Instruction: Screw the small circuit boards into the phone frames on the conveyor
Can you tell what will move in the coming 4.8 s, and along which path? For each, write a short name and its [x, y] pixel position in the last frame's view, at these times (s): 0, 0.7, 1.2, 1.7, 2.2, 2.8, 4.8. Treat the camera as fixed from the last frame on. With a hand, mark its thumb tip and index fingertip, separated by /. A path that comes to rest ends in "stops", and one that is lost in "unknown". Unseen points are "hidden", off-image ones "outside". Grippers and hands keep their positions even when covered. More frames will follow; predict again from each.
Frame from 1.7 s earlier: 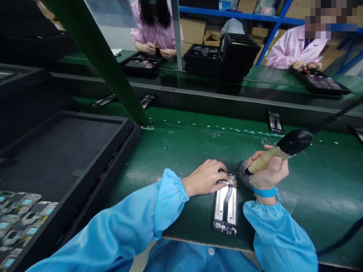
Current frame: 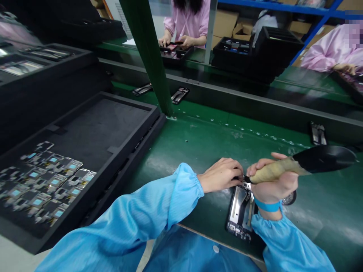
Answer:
electric screwdriver with tape-wrapped grip: [295, 165] [285, 167] [331, 169] [349, 181] [290, 173] [321, 174] hidden
black phone frame with silver inside: [180, 94] [180, 94] [180, 94] [180, 94] [180, 94] [180, 94] [234, 171]
left hand: [242, 185]/[241, 181] [244, 190]/[244, 177] [242, 184]/[246, 176] [240, 180]/[246, 175] [240, 178]/[245, 176] [248, 210]/[241, 200] [236, 198]/[237, 185]
right hand: [292, 172]/[274, 157] [280, 175]/[266, 159] [331, 175]/[310, 162] [347, 185]/[315, 166] [286, 181]/[268, 164] [314, 182]/[289, 162] unknown

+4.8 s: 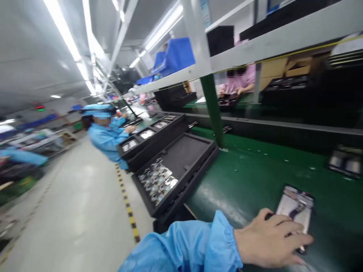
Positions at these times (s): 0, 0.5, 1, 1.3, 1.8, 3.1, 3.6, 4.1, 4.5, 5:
black phone frame with silver inside: [294, 215] [286, 214] [286, 214] [286, 214] [286, 214] [290, 215] outside stops
small circuit board: hidden hidden hidden [196, 160] [291, 185] [295, 195] [322, 244] stops
left hand: [303, 257]/[304, 239] [163, 165]/[165, 163] [159, 157]/[158, 158] [190, 158]/[192, 150] [281, 180]/[290, 176] [290, 201]/[297, 197] [313, 244]/[322, 242] [314, 246]/[322, 243] [314, 245]/[321, 242] [316, 245]/[325, 241]

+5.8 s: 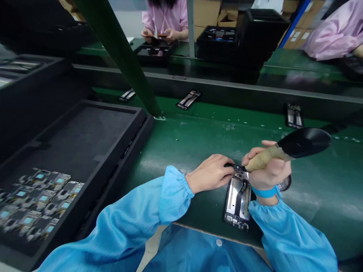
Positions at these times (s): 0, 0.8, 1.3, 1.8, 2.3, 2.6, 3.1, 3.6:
electric screwdriver with tape-wrapped grip: [281, 151] [322, 151] [302, 147] [280, 161] [271, 165] [307, 157] [302, 148] [303, 151]
black phone frame with silver inside: [238, 198] [238, 198] [238, 198] [238, 198] [238, 198] [239, 197] [243, 124] [250, 113]
small circuit board: [241, 174] [241, 174] [241, 174] [241, 174] [241, 174] [243, 174] [250, 115] [255, 104]
left hand: [233, 177]/[234, 174] [232, 175]/[233, 174] [230, 175]/[232, 175] [233, 177]/[235, 174] [232, 177]/[235, 174] [241, 212]/[242, 195] [235, 140]/[240, 135] [231, 124]/[234, 116]
right hand: [281, 159]/[264, 145] [320, 157]/[299, 145] [300, 151]/[286, 143] [278, 172]/[260, 152] [264, 176]/[252, 156] [300, 166]/[276, 150] [303, 150]/[285, 144] [305, 157]/[289, 149]

